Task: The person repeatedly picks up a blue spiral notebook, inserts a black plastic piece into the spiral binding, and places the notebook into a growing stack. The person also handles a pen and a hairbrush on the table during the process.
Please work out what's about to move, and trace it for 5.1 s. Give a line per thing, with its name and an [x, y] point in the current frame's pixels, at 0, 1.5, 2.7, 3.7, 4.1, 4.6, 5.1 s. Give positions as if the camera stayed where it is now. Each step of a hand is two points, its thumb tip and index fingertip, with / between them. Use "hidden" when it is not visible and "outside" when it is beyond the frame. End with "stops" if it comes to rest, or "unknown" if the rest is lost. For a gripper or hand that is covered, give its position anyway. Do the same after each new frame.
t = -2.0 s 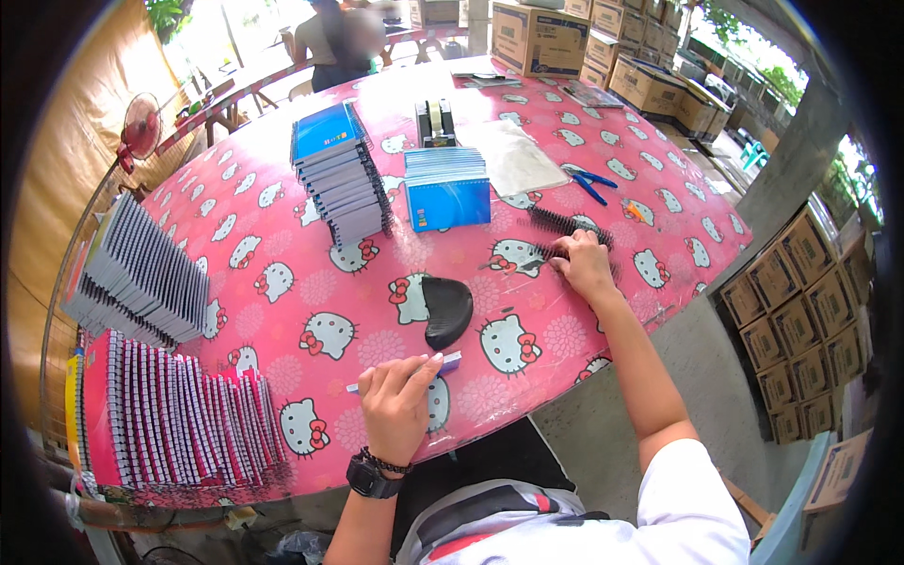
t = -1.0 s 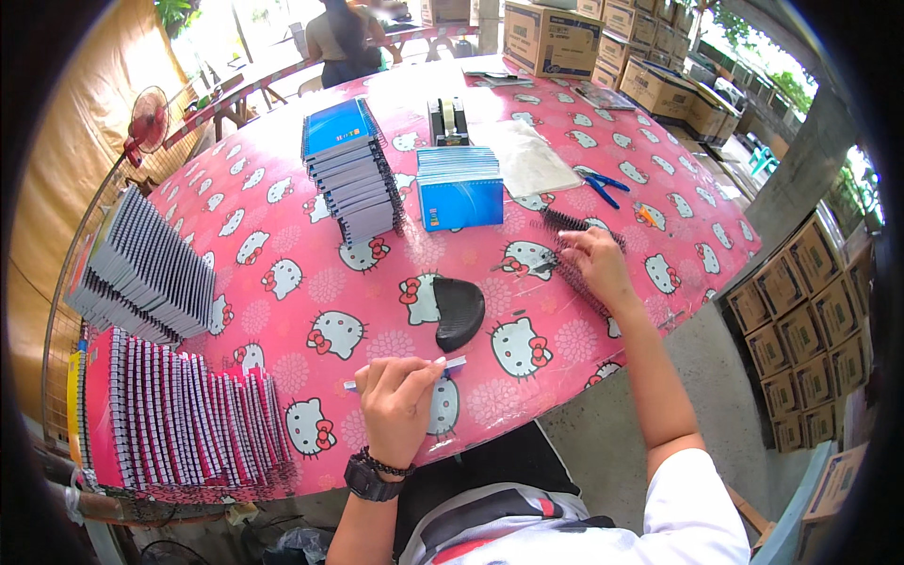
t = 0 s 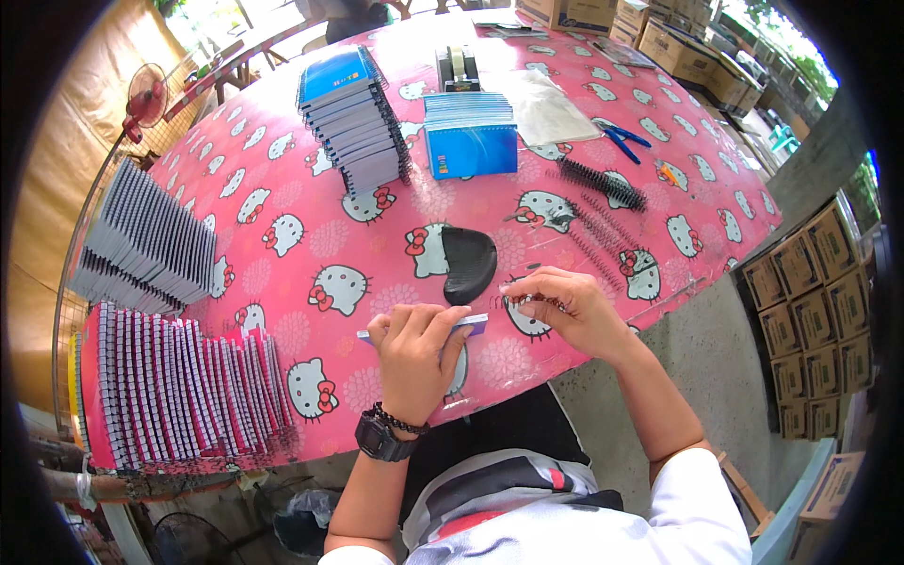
black curved rubber pad: [469, 263] [469, 263] [469, 263] [501, 355] [482, 322] [474, 318] [420, 329]
small blue notebook: [422, 331] [426, 338] [413, 350] [440, 352] [424, 355] [453, 343] [460, 340]
black spiral coil: [551, 305] [541, 325] [540, 347] [524, 375] [484, 371] [502, 348] [478, 343]
left hand: [464, 328]/[465, 310] [468, 343]/[465, 327] [482, 362]/[475, 342] [466, 368]/[452, 339] [440, 355]/[365, 303] [428, 355]/[400, 335] [431, 351]/[401, 333]
right hand: [529, 308]/[510, 293] [530, 332]/[508, 322] [496, 301]/[476, 248] [517, 370]/[497, 349] [507, 337]/[481, 319] [478, 326]/[457, 318] [429, 338]/[421, 318]

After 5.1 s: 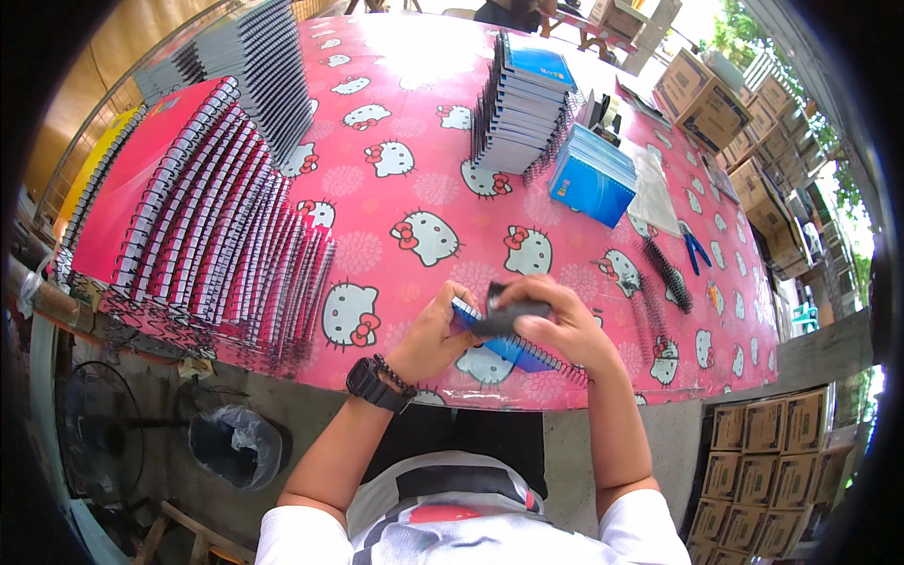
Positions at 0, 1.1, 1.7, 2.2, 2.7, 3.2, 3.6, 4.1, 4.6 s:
black curved rubber pad: [508, 314] [537, 277] stops
small blue notebook: [503, 342] [513, 318] [531, 45] [525, 74] [531, 56] stops
small blue notebook: [590, 192] [590, 192] [590, 192] [590, 192] [582, 189] [513, 312] [488, 331] [482, 340] [488, 335]
black spiral coil: [534, 352] [541, 300] [579, 37] [561, 78] [594, 61] hidden hidden hidden hidden
black spiral coil: hidden hidden hidden hidden hidden hidden [643, 284] [562, 332] [593, 342]
left hand: [482, 339]/[466, 309] [529, 306]/[508, 286] outside [563, 70]/[523, 46] [570, 110]/[554, 69] [491, 302]/[483, 255] [461, 327]/[455, 303] [492, 348]/[513, 325] [505, 346]/[521, 336]
right hand: [522, 325]/[506, 305] [537, 303]/[541, 286] [576, 265]/[575, 261] [561, 279]/[563, 272] [597, 186]/[605, 171] [541, 318]/[550, 299] [607, 244]/[600, 233] [537, 309]/[537, 290] [572, 335]/[569, 313]

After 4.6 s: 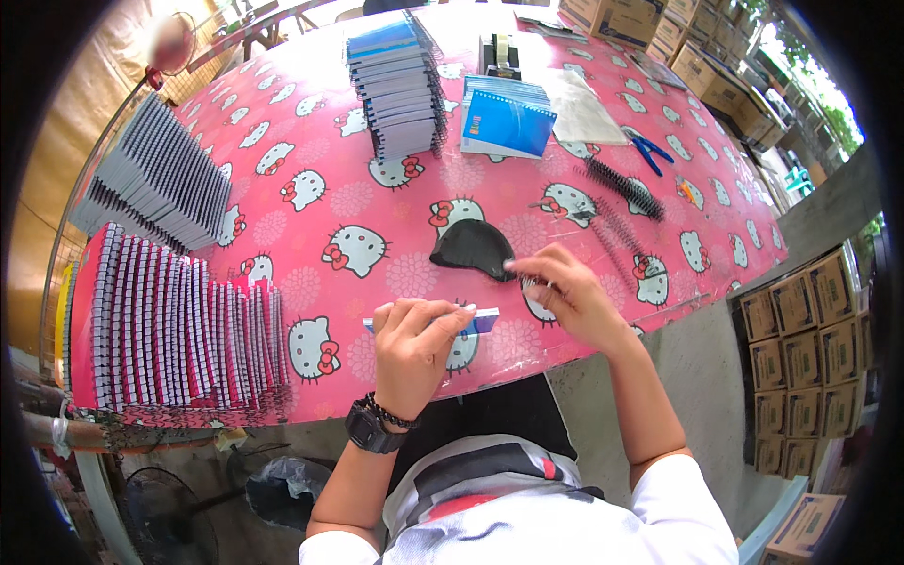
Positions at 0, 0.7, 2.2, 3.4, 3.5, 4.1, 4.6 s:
black curved rubber pad: [473, 247] [473, 247] [460, 281] [507, 307] [505, 314] [461, 270] [480, 250]
small blue notebook: [435, 322] [433, 321] [437, 344] [456, 325] [453, 323] [463, 323] [465, 313]
black spiral coil: [554, 291] [541, 316] [542, 367] [518, 338] [514, 342] [468, 327] [445, 299]
left hand: [458, 326]/[468, 312] [461, 323]/[466, 313] [498, 361]/[490, 342] [449, 337]/[415, 296] [448, 334]/[415, 299] [450, 329]/[415, 297] [453, 307]/[425, 283]
right hand: [528, 290]/[517, 268] [516, 322]/[503, 303] [477, 315]/[436, 252] [504, 339]/[489, 296] [506, 342]/[488, 301] [458, 311]/[459, 267] [454, 317]/[448, 264]

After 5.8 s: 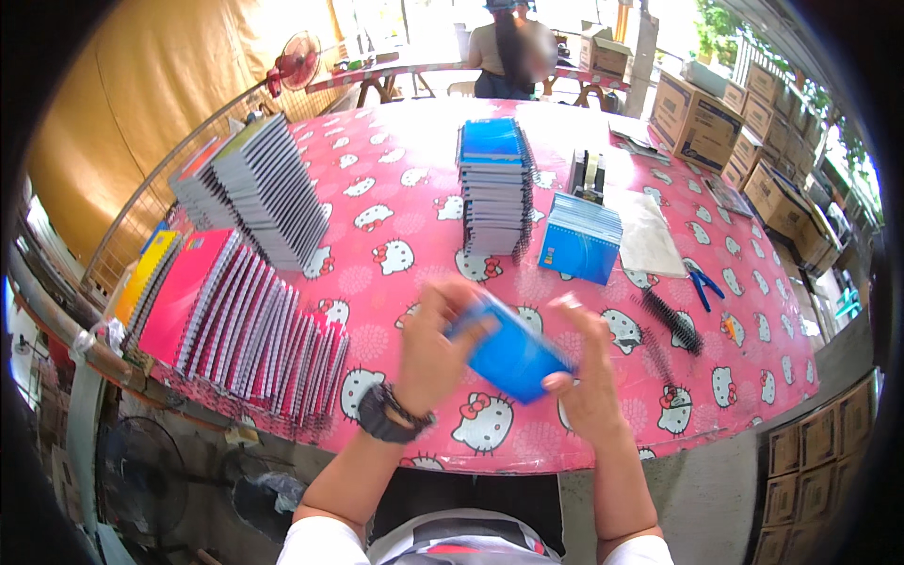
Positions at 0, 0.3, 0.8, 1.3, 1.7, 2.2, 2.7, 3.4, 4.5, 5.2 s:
black curved rubber pad: [529, 357] [529, 357] [529, 357] [529, 357] [529, 357] [529, 357] [529, 357] [529, 357] [521, 380] [556, 399]
small blue notebook: [511, 350] [468, 102] [486, 136] [498, 135] stops
small blue notebook: [578, 254] [578, 254] [578, 254] [604, 260] [479, 399] [475, 406] [476, 406] [477, 408] [464, 417] [470, 415]
black spiral coil: [530, 328] [504, 99] [524, 135] [531, 132] hidden hidden hidden hidden hidden hidden
black spiral coil: hidden hidden hidden hidden [607, 382] [607, 382] [563, 415] [557, 423] [554, 450] [551, 454]
left hand: [482, 311]/[459, 289] [453, 120]/[430, 107] [467, 148]/[436, 130] [451, 344]/[427, 297] [459, 402]/[454, 373] [482, 413]/[500, 402] [490, 415]/[501, 405] [490, 415]/[499, 407] [519, 441]/[515, 427] [492, 436]/[487, 421]
right hand: [550, 356]/[564, 319] [563, 335]/[567, 321] [564, 306]/[567, 291] [627, 260]/[638, 263] [517, 404]/[527, 386] [588, 355]/[591, 342] [546, 421]/[540, 404] [541, 422]/[533, 409] [540, 379]/[527, 360] [557, 410]/[539, 396]

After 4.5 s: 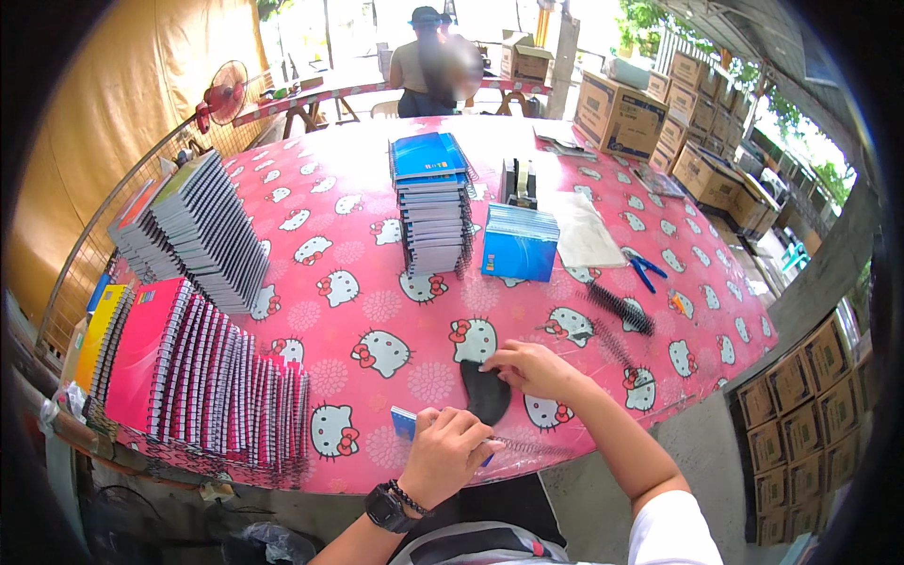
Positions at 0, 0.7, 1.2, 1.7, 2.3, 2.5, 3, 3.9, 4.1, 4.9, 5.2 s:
black curved rubber pad: [484, 390] [523, 401] [512, 419] [497, 410] [458, 387] [463, 381] [488, 360] [493, 367] [488, 369] [498, 365] [498, 365]
small blue notebook: [438, 435] [445, 431] [453, 433] [468, 426] [479, 416] [481, 414] [482, 423] [394, 155] [411, 134] [430, 154] [430, 154]
black spiral coil: [534, 449] [534, 452] [527, 444] [516, 436] [483, 409] [485, 409] [492, 400] [420, 139] [438, 122] [457, 151] hidden
left hand: [497, 448]/[489, 435] [469, 448]/[462, 435] [472, 445]/[461, 415] [454, 435]/[428, 405] [456, 418]/[434, 401] [456, 418]/[434, 401] [477, 417]/[461, 401] [386, 71]/[379, 81] [421, 83]/[410, 89] [383, 376]/[375, 370] [408, 420]/[388, 398]
right hand: [503, 385]/[487, 369] [527, 411]/[506, 402] [537, 428]/[507, 420] [507, 416]/[483, 407] [487, 381]/[465, 383] [470, 391]/[470, 358] [469, 419]/[475, 392] [498, 357]/[506, 330] [489, 363]/[497, 338] [526, 235]/[527, 228] [546, 274]/[549, 267]

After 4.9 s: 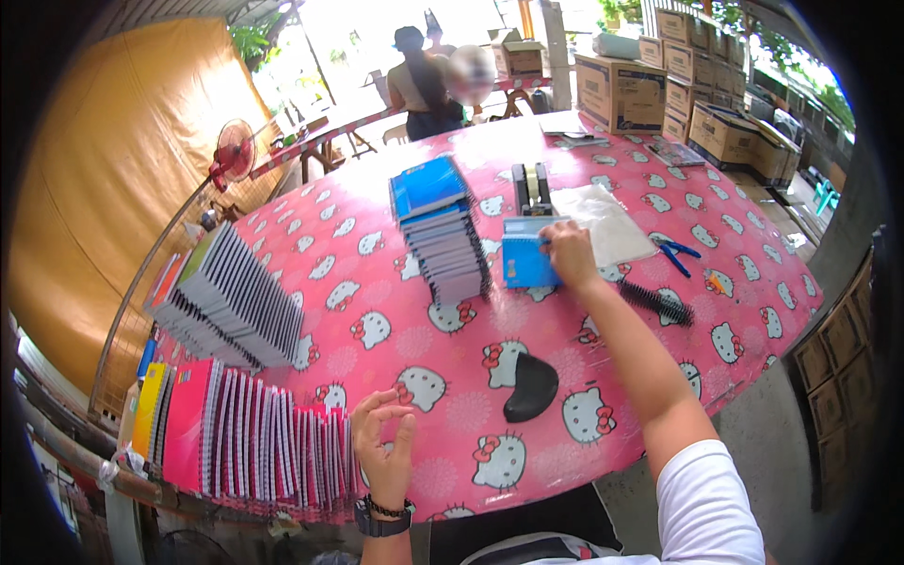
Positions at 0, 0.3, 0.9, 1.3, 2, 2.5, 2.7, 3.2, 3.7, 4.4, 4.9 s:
black curved rubber pad: [533, 387] [533, 387] [533, 387] [533, 387] [533, 387] [533, 387] [533, 387] [525, 395] [523, 445] [503, 437] [490, 433]
small blue notebook: [531, 261] [550, 277] [483, 462] [485, 456] [468, 456] [471, 459] [467, 465] [478, 468] [475, 473] [479, 475] [484, 469]
black spiral coil: [654, 349] [654, 349] [654, 349] [662, 353] [554, 436] [557, 451] [547, 467] [558, 478] [554, 475] [535, 478] [517, 465]
left hand: [416, 415]/[407, 410] [445, 453]/[423, 434] [479, 462]/[450, 441] [505, 460]/[512, 451] [497, 455]/[503, 445] [510, 460]/[510, 448] [522, 472]/[516, 455] [505, 478]/[492, 460] [489, 478]/[476, 473] [487, 477]/[453, 459] [489, 472]/[455, 455]
right hand: [546, 245]/[546, 237] [567, 285]/[569, 277] [507, 440]/[507, 428] [631, 335]/[636, 327] [548, 445]/[536, 432] [541, 452]/[526, 422] [534, 454]/[519, 422] [528, 431]/[521, 393] [537, 467]/[523, 446] [514, 460]/[505, 439] [487, 447]/[484, 436]

